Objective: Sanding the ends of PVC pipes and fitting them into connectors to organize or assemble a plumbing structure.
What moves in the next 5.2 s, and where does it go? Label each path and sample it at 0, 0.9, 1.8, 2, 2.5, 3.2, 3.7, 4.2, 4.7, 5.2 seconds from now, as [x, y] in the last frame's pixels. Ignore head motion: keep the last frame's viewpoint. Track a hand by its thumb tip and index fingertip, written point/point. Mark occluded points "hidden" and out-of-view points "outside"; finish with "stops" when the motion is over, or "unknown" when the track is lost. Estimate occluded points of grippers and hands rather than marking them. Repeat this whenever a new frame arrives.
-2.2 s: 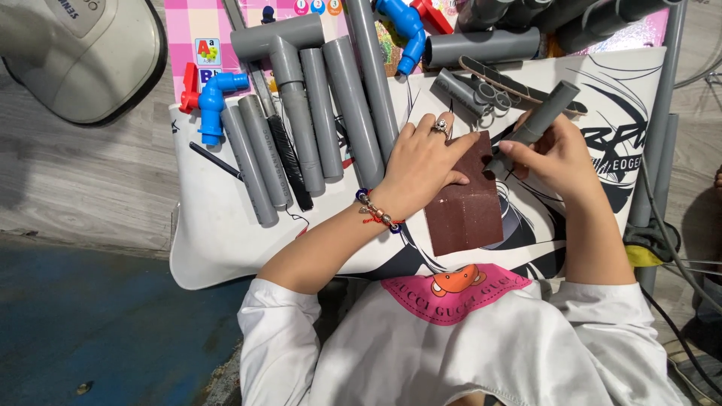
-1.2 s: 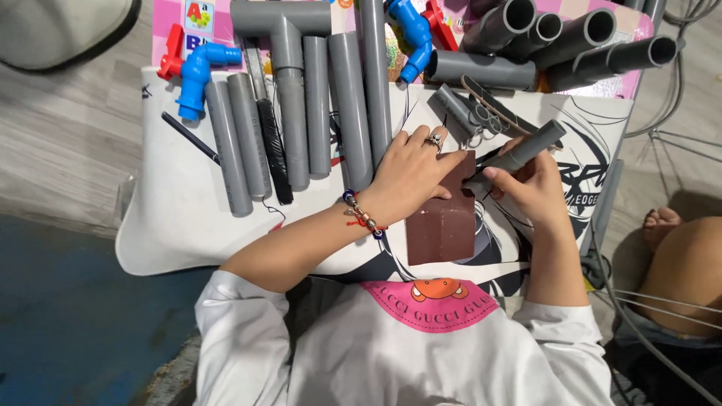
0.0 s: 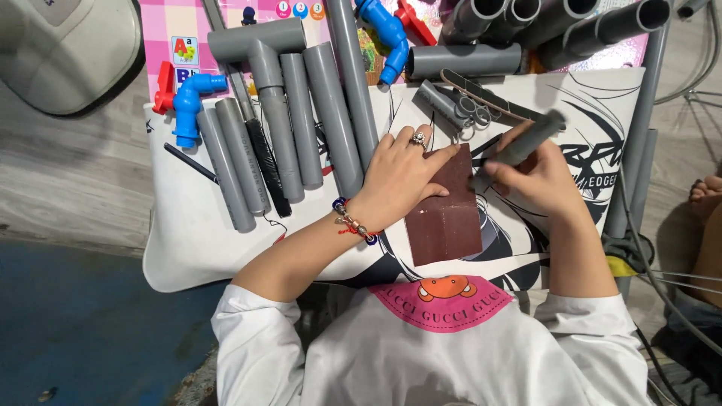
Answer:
short gray PVC pipe with angled tip: [519, 149] [524, 139] [520, 144] [522, 143] [527, 139] [527, 138] [526, 136] [520, 140] [524, 138] [525, 157]
left hand: [442, 192]/[455, 146] [445, 192]/[455, 148] [444, 196]/[458, 146] [435, 189]/[448, 124] [434, 188]/[428, 140] [435, 188]/[426, 143] [434, 188]/[426, 142] [433, 189]/[424, 141] [433, 187]/[423, 139] [461, 179]/[440, 138]
right hand: [488, 167]/[501, 150] [491, 155]/[506, 135] [489, 162]/[501, 143] [491, 167]/[507, 144] [496, 161]/[511, 140] [495, 161]/[512, 135] [494, 156]/[514, 133] [490, 165]/[504, 146] [491, 159]/[510, 135] [499, 168]/[522, 144]

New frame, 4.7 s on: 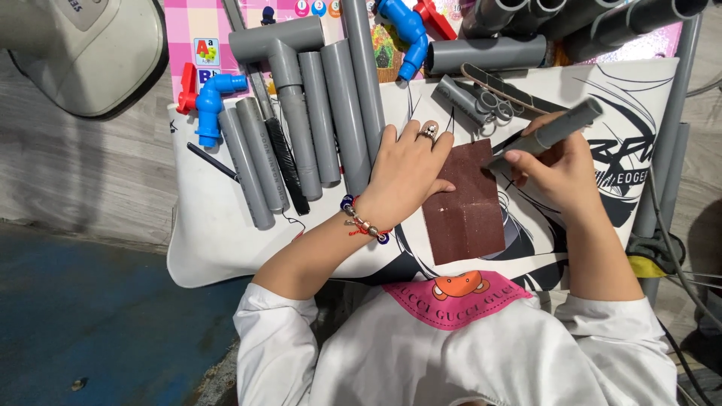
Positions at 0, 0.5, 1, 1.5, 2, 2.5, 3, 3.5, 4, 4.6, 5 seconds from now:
short gray PVC pipe with angled tip: [545, 136] [546, 156] [539, 163] [502, 165] [477, 185] [486, 181] [477, 190] [499, 177] [526, 153] [512, 168] [512, 165]
left hand: [449, 187]/[440, 138] [478, 179]/[457, 137] [488, 166]/[457, 158] [428, 173]/[416, 148] [423, 176]/[413, 150] [425, 176]/[415, 150] [424, 176]/[415, 152] [428, 178]/[416, 151] [446, 188]/[442, 144] stops
right hand: [510, 159]/[530, 133] [519, 168]/[543, 142] [503, 167]/[504, 152] [465, 160]/[472, 157] [442, 169]/[453, 165] [451, 161]/[463, 160] [444, 164]/[455, 171] [467, 157]/[481, 153] [484, 150]/[494, 149] [472, 163]/[488, 169] [471, 166]/[484, 164]

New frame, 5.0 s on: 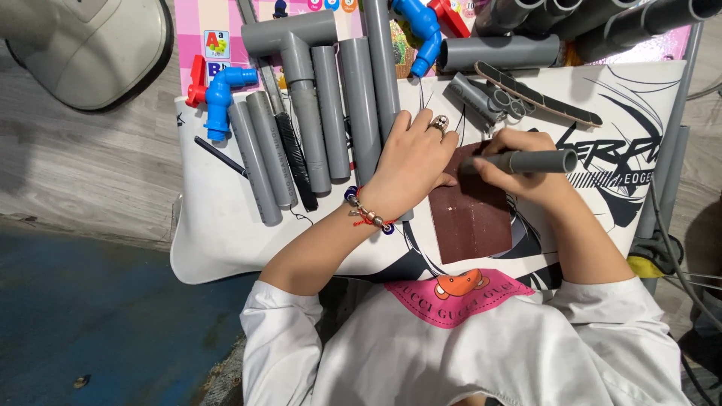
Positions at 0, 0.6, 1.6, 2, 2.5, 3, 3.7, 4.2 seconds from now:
short gray PVC pipe with angled tip: [518, 162] [517, 162] [544, 154] [552, 150] [543, 137] [545, 137] [542, 137] [555, 146]
left hand: [448, 183]/[447, 141] [449, 184]/[446, 140] [505, 220]/[492, 176] [502, 204]/[495, 176] [470, 194]/[468, 161] [468, 194]/[469, 159] [469, 194]/[467, 160] [510, 212]/[491, 178]
right hand: [477, 163]/[490, 161] [474, 163]/[487, 158] [526, 148]/[520, 170] [530, 150]/[520, 163] [505, 149]/[529, 156] [503, 141]/[523, 149] [506, 151]/[529, 154] [525, 143]/[518, 153]

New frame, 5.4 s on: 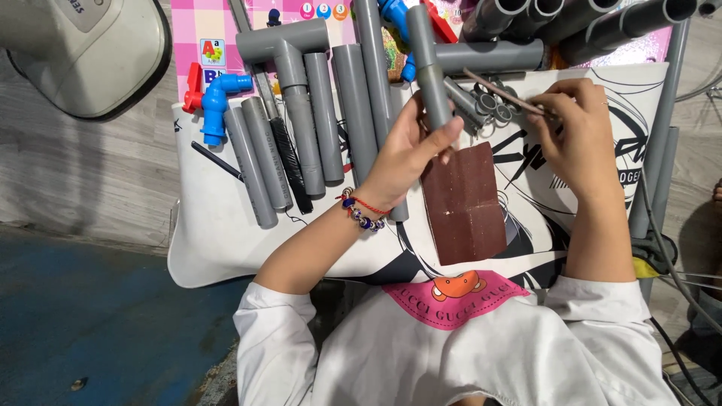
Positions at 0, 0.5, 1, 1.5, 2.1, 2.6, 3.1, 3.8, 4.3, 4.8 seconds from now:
short gray PVC pipe with angled tip: [431, 77] [437, 106] [454, 130] [442, 132] [473, 154] [473, 141] [460, 125] [476, 125] stops
black nail file: [520, 100] [484, 212] [474, 201] [499, 191] [513, 198] [485, 230] [493, 212] [497, 189] [500, 186] [479, 198]
left hand: [454, 128]/[454, 103] [463, 146]/[464, 138] [487, 179]/[485, 163] [481, 178]/[483, 155] [494, 198]/[506, 178] [502, 176]/[483, 182] [484, 162]/[472, 172] [486, 169]/[487, 164] stops
right hand: [534, 118]/[534, 102] [489, 172]/[494, 175] [490, 184]/[492, 180] [518, 180]/[519, 160] [527, 178]/[517, 176] [485, 185]/[485, 193] [482, 187]/[490, 179] [506, 147]/[508, 163] [510, 150]/[514, 157] [495, 164]/[494, 177]

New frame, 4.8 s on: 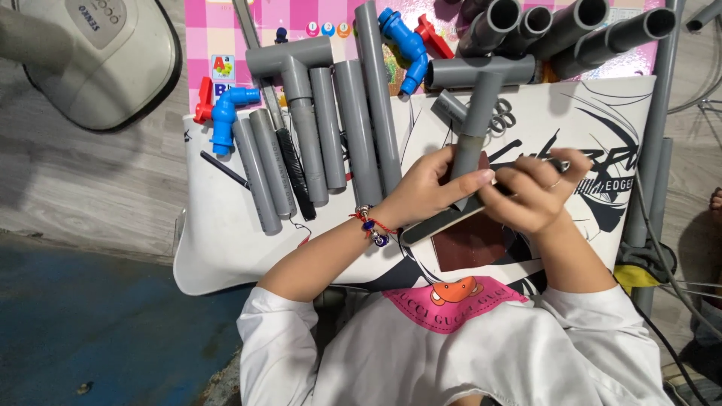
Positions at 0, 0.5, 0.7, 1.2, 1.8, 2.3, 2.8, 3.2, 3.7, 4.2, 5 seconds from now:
short gray PVC pipe with angled tip: [473, 138] [473, 141] [475, 141] [470, 136] [433, 136] [452, 147] [446, 154] [417, 132] [449, 145] [426, 140] [407, 142]
black nail file: [475, 204] [502, 189] [478, 204] [507, 184] [503, 217] [488, 210] [487, 198] [598, 162] [482, 229] [475, 226] [521, 166]
left hand: [484, 179]/[483, 175] [483, 185]/[482, 172] [485, 186]/[483, 179] [482, 184]/[481, 170] [466, 171]/[473, 152] [480, 190]/[487, 178] [483, 193]/[486, 177] [455, 161]/[464, 149] [478, 182]/[478, 164] [457, 183]/[450, 149] [451, 172]/[433, 140]
right hand: [489, 173]/[489, 185] [517, 161]/[518, 156] [488, 181]/[495, 186] [518, 178]/[523, 157] [506, 189]/[514, 183] [500, 170]/[497, 167] [500, 187]/[508, 163] [590, 148]/[587, 141] [471, 203]/[481, 193] [492, 214]/[485, 195] [502, 175]/[508, 148]

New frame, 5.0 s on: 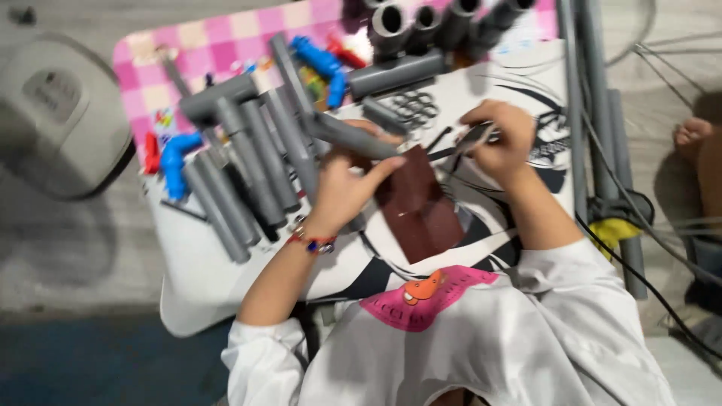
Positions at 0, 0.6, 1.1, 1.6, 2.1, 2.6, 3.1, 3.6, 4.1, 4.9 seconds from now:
short gray PVC pipe with angled tip: [355, 139] [394, 160] [395, 158] [413, 168] [394, 146] [379, 163] [348, 127] [309, 144] [343, 133] [372, 149]
black nail file: [474, 138] [427, 114] [429, 113] [429, 113] [421, 114] [418, 118] [426, 139] [403, 155] [442, 183] [459, 176]
reddish-brown sandpaper sheet: [415, 204] [423, 204] [424, 201] [426, 198] [420, 200] [430, 201] [442, 203] [404, 198] [391, 199] [391, 199]
left hand: [405, 159]/[381, 131] [415, 177]/[409, 157] [416, 170]/[409, 149] [415, 199]/[409, 169] [414, 159]/[408, 126] [403, 171]/[398, 151] [382, 143]/[370, 123] [354, 146]/[329, 131] [380, 145]/[360, 125] [412, 169]/[388, 147]
right hand: [456, 151]/[459, 122] [430, 152]/[430, 147] [429, 149]/[433, 145] [430, 146]/[432, 143] [424, 149]/[426, 146] [423, 152]/[425, 148] [435, 179]/[440, 167] [397, 194]/[396, 191] [443, 176]/[428, 169] [423, 177]/[432, 169]

